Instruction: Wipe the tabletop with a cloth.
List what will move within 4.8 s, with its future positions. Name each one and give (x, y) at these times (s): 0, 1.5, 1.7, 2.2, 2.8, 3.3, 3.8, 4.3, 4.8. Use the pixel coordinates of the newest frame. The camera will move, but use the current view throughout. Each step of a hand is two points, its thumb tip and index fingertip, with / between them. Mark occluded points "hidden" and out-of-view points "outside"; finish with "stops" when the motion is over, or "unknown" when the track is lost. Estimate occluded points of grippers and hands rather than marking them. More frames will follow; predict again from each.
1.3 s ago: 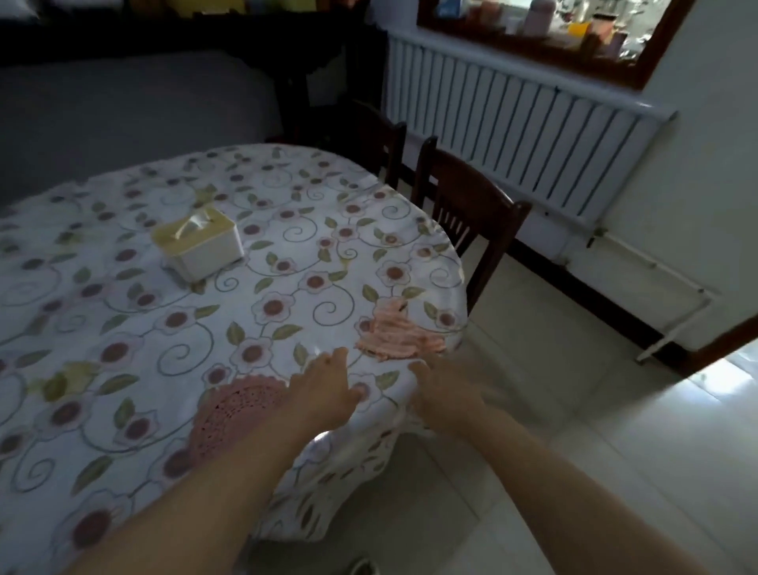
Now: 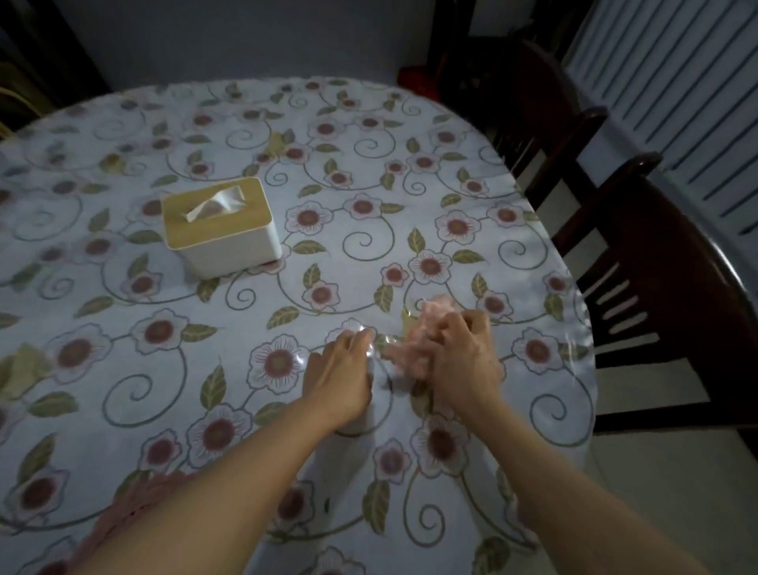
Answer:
pink striped cloth: (426, 339) (414, 360) (493, 337) (500, 439) (482, 327) (369, 315) (308, 358) (130, 390) (101, 336)
left hand: (368, 369)/(372, 324) (342, 334)/(343, 307) (348, 359)/(351, 326) (356, 414)/(358, 383) (328, 327)/(325, 294) (306, 305)/(306, 286) (248, 361)/(240, 343) (93, 461)/(100, 429) outside
right hand: (437, 339)/(437, 318) (385, 373)/(375, 339) (475, 329)/(495, 298) (478, 434)/(491, 406) (462, 321)/(478, 293) (361, 336)/(344, 311) (292, 398)/(272, 366) (113, 407)/(124, 364) (83, 332)/(108, 297)

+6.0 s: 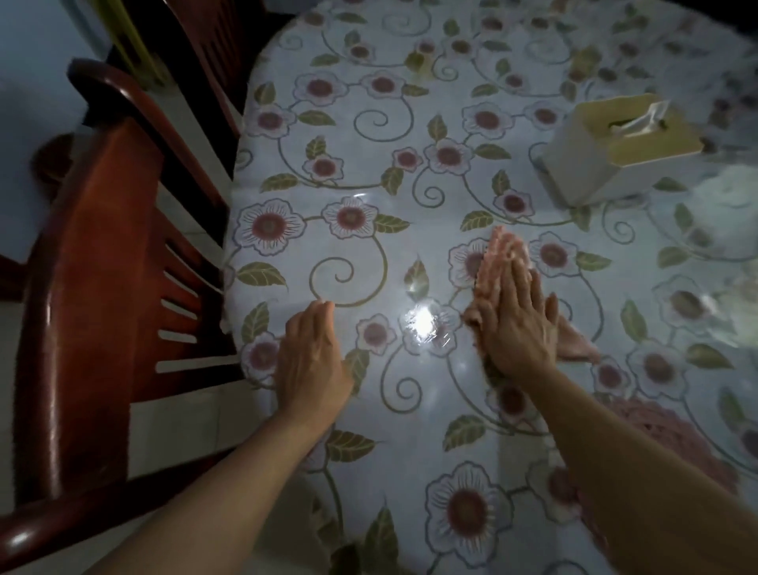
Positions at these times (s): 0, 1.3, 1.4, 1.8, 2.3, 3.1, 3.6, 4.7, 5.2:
pink striped cloth: (515, 302) (559, 327) (492, 338) (494, 287) (754, 291) (608, 247) (405, 301) (360, 176) (401, 214)
left hand: (332, 359)/(324, 306) (421, 326)/(431, 290) (427, 312)/(431, 278) (458, 265)/(463, 232) (562, 245)/(563, 221) (413, 250)/(412, 224) (351, 243)/(356, 219) (265, 111)/(305, 103) (318, 107)/(360, 109)
right hand: (485, 296)/(513, 260) (506, 321)/(541, 280) (440, 354)/(455, 303) (469, 277)/(480, 237) (752, 286)/outside (581, 237)/(619, 212) (374, 309)/(364, 282) (386, 139)/(377, 148) (401, 195)/(445, 199)

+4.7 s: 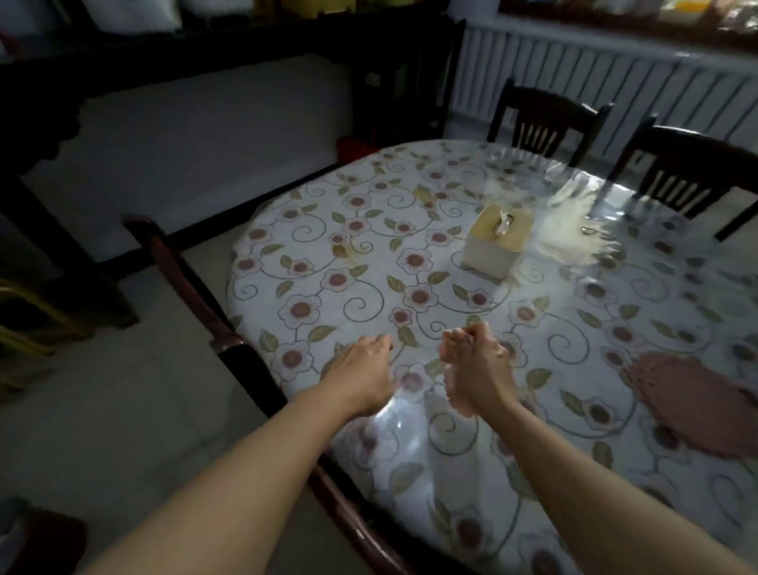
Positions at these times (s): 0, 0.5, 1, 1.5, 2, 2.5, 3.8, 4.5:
pink striped cloth: (461, 362) (466, 360) (488, 338) (390, 308) (351, 259) (370, 244) (298, 277) (302, 313)
left hand: (384, 367)/(389, 343) (381, 336)/(396, 318) (402, 317)/(409, 317) (350, 299)/(363, 299) (294, 254)/(314, 235) (294, 236)/(310, 223) (272, 236)/(292, 238) (267, 240)/(289, 244)
right hand: (461, 332)/(455, 339) (461, 350)/(478, 333) (460, 327)/(484, 313) (382, 297)/(381, 277) (344, 244)/(361, 229) (356, 228)/(378, 221) (291, 260)/(319, 258) (280, 292)/(311, 310)

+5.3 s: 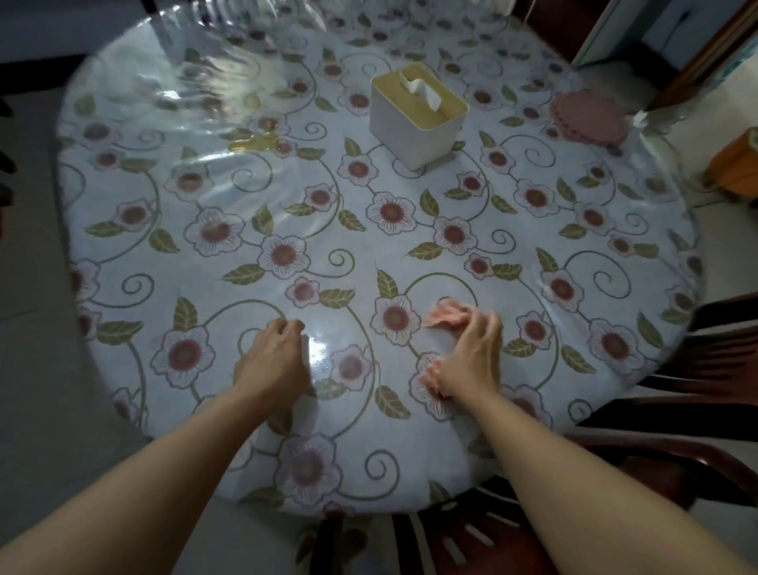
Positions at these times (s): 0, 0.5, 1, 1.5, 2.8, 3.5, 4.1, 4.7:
pink striped cloth: (452, 334) (323, 333) (324, 218) (328, 216) (225, 130) (268, 107) (278, 69) (314, 71)
left hand: (296, 352)/(300, 328) (297, 310)/(295, 289) (240, 252)/(248, 227) (182, 219)/(200, 205) (190, 110)/(214, 96) (216, 94)/(231, 78) (199, 59)/(218, 44) (209, 43)/(229, 29)
right hand: (447, 353)/(476, 313) (321, 362)/(309, 321) (313, 228)/(336, 199) (302, 228)/(345, 211) (192, 140)/(227, 121) (260, 101)/(276, 107) (262, 79)/(277, 65) (299, 70)/(324, 67)

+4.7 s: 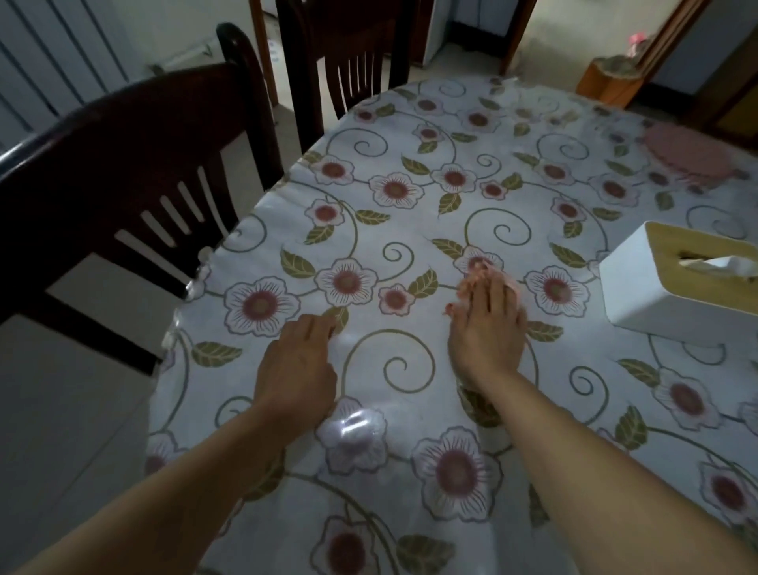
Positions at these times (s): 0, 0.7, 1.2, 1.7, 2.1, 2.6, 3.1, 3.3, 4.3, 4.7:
pink striped cloth: (486, 292) (324, 257) (427, 340) (557, 496) outside outside outside outside (741, 509) (699, 394)
left hand: (321, 358)/(331, 314) (246, 355)/(252, 303) (231, 442)/(245, 371) (328, 537)/(339, 470) outside outside outside outside (628, 469)/(634, 428) (548, 435)/(548, 406)
right hand: (464, 302)/(483, 275) (312, 286)/(305, 251) (405, 359)/(424, 319) (526, 530)/(544, 474) outside outside outside outside (720, 550)/(714, 488) (679, 412)/(686, 371)

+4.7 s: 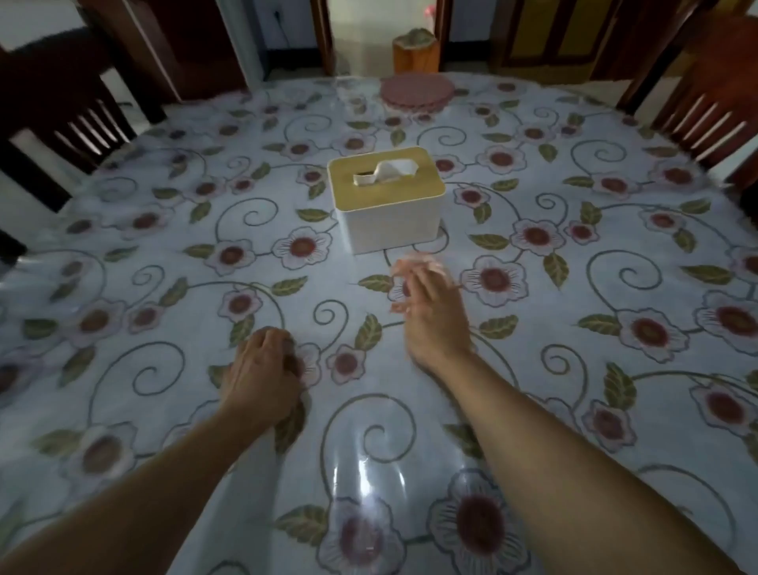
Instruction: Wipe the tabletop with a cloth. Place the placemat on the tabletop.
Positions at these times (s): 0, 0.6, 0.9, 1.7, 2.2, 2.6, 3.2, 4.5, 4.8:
pink striped cloth: (419, 280) (216, 526) outside outside outside outside (64, 59) (241, 68) (265, 60)
left hand: (291, 372)/(292, 347) (74, 471)/(91, 412) outside outside outside outside outside outside outside
right hand: (411, 301)/(405, 266) (204, 536)/(194, 543) outside outside outside outside (81, 32)/(92, 29) (277, 35)/(288, 47) (329, 21)/(334, 35)

